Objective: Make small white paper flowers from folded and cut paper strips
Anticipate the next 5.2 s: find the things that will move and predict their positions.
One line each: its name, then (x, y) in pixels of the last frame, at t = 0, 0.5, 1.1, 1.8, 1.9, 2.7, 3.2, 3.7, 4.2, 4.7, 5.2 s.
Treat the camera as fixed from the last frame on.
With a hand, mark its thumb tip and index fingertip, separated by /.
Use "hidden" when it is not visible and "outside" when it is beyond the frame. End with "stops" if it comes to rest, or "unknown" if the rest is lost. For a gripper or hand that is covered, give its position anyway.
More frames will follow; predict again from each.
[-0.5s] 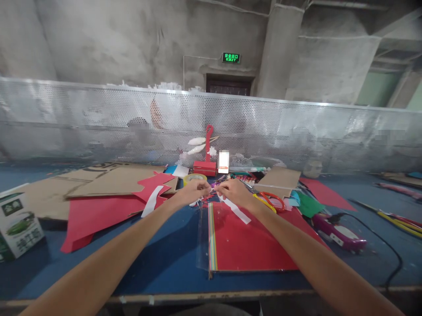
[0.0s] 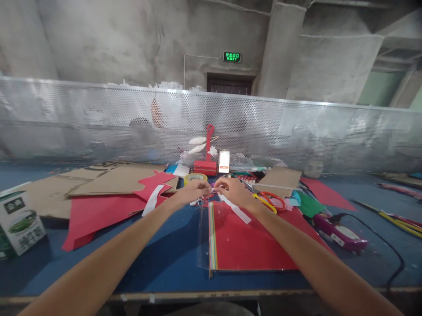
small folded white paper piece: (213, 189) (214, 186) (213, 189) (212, 190) (212, 189) (195, 188) (195, 189) (195, 189) hidden hidden hidden
long white paper strip: (235, 208) (235, 208) (235, 208) (235, 208) (235, 208) (235, 208) (235, 208) (235, 208) (228, 200) (216, 189) (214, 191)
left hand: (213, 192)/(210, 194) (214, 188)/(210, 192) (212, 190)/(209, 194) (211, 191)/(209, 193) (211, 191)/(209, 193) (197, 185)/(197, 187) (193, 187)/(193, 188) (195, 189)/(193, 186) (202, 185)/(201, 185) (219, 190)/(217, 188) (216, 188)/(216, 186)
right hand: (214, 189)/(214, 190) (214, 183)/(220, 197) (215, 184)/(217, 191) (215, 186)/(216, 190) (215, 184)/(218, 192) (219, 183)/(226, 195) (218, 188)/(226, 197) (223, 197)/(227, 196) (223, 193)/(224, 193) (219, 182)/(221, 180) (218, 186)/(218, 182)

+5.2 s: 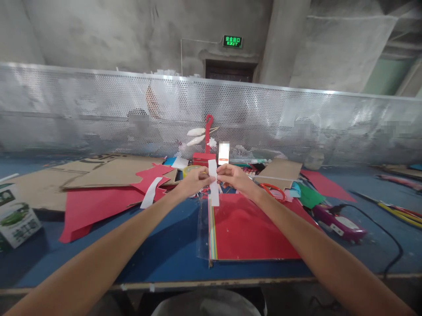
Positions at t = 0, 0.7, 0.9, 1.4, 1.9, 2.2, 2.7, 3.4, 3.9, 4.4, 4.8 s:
right hand: (217, 178)/(218, 173) (217, 177)/(220, 173) (217, 178)/(219, 173) (217, 177)/(219, 172) (217, 179)/(218, 173) (216, 179)/(218, 172) (213, 178)/(214, 178) (214, 180)/(214, 177) (214, 178)/(215, 181) stops

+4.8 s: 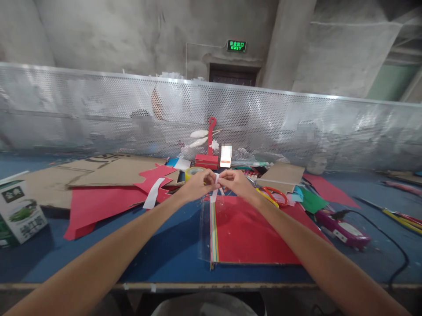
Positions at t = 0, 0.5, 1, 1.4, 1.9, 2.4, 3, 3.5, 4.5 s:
left hand: (219, 186)/(215, 183) (217, 182)/(216, 184) (216, 179)/(217, 184) (217, 178)/(216, 184) (215, 177)/(214, 185) (215, 177)/(214, 186) (219, 183)/(215, 182) (216, 180)/(215, 183) (211, 180)/(207, 181)

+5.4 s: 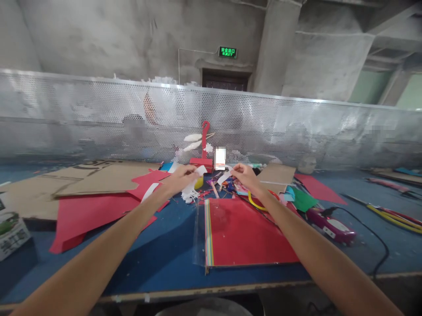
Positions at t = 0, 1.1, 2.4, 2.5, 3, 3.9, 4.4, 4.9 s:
long white paper strip: (225, 176) (226, 173) (215, 191) (215, 191) (217, 188) (217, 181) (216, 180) (209, 186)
short white paper strip: (195, 176) (217, 207) stops
left hand: (199, 174)/(197, 180) (216, 192)/(215, 186) (210, 193)/(209, 194) (211, 193)/(210, 195) (209, 195)/(209, 196) (215, 193)/(214, 185) (213, 187)/(215, 186) (211, 183)/(209, 182)
right hand: (230, 172)/(233, 172) (224, 173)/(224, 174) (211, 198)/(209, 191) (213, 195)/(209, 192) (212, 190)/(210, 191) (215, 178)/(216, 180) (214, 184)/(214, 177) (212, 187)/(209, 178)

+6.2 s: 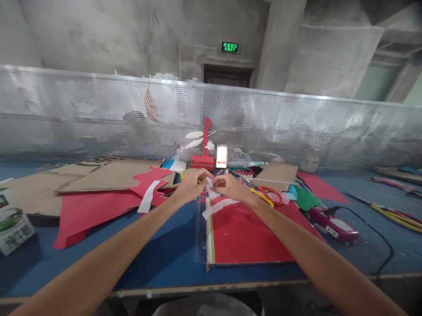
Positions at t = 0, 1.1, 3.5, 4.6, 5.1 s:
left hand: (206, 181)/(213, 178) (209, 185)/(208, 189) (202, 180)/(203, 183) (204, 182)/(205, 182) (205, 184)/(203, 187)

